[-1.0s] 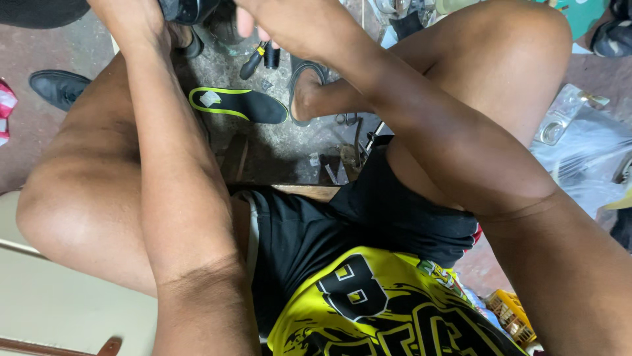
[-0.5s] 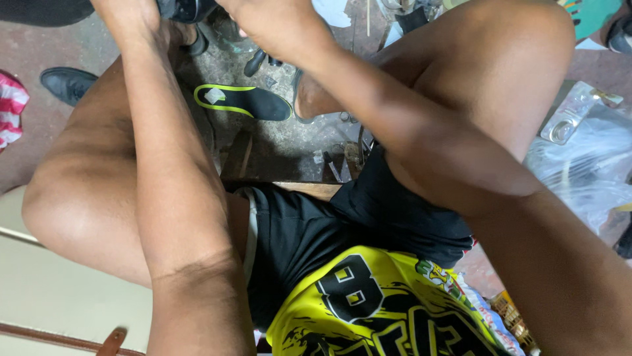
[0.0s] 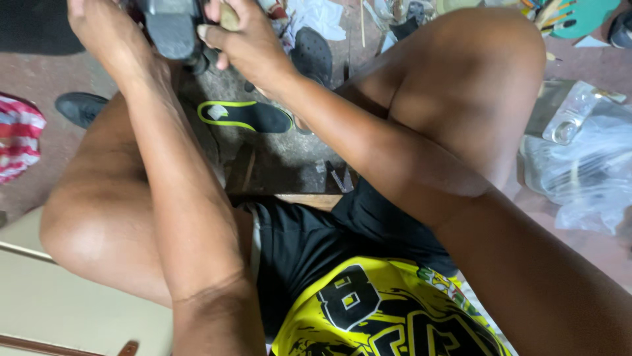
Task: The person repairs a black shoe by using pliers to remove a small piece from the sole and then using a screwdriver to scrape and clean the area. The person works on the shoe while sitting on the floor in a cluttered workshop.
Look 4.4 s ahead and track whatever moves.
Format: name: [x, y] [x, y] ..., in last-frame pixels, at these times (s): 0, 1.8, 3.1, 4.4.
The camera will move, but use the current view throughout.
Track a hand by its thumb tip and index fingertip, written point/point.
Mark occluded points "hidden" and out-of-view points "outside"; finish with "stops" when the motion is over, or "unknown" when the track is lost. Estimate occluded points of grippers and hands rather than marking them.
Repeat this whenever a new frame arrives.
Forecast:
black block-heeled shoe: [174, 22] outside [26, 270] [234, 320]
wooden-handled awl-like screwdriver: [228, 17] outside [202, 198] hidden
right hand: [198, 30]/[212, 17] outside [160, 260]/[111, 155] [242, 326]/[234, 300]

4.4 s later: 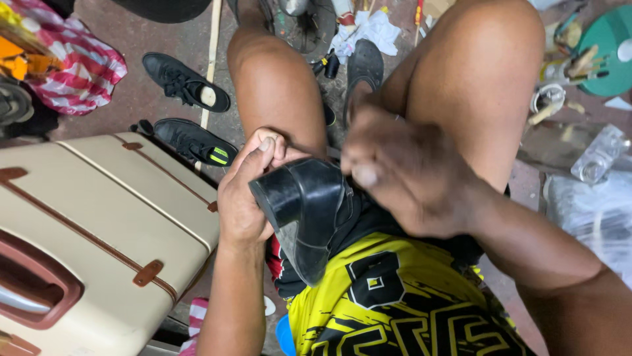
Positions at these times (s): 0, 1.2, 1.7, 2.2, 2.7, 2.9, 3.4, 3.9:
black block-heeled shoe: [307, 213] [293, 205] [295, 206] [309, 201] [298, 203] [304, 204] [314, 205] [279, 203]
wooden-handled awl-like screwdriver: hidden [327, 192] [327, 184] hidden hidden hidden hidden [345, 166]
left hand: [265, 143]/[276, 158] [256, 141]/[276, 147] [259, 145]/[274, 148] [288, 131]/[294, 134] [273, 131]/[279, 132] [271, 132]/[280, 136] [281, 130]/[291, 138] [228, 142]/[245, 154]
right hand: [341, 182]/[338, 161] [336, 195]/[313, 182] [354, 186]/[325, 168] [350, 179]/[330, 152] [323, 160]/[315, 150] [326, 166]/[328, 157] [350, 175]/[335, 159] [338, 178]/[314, 150]

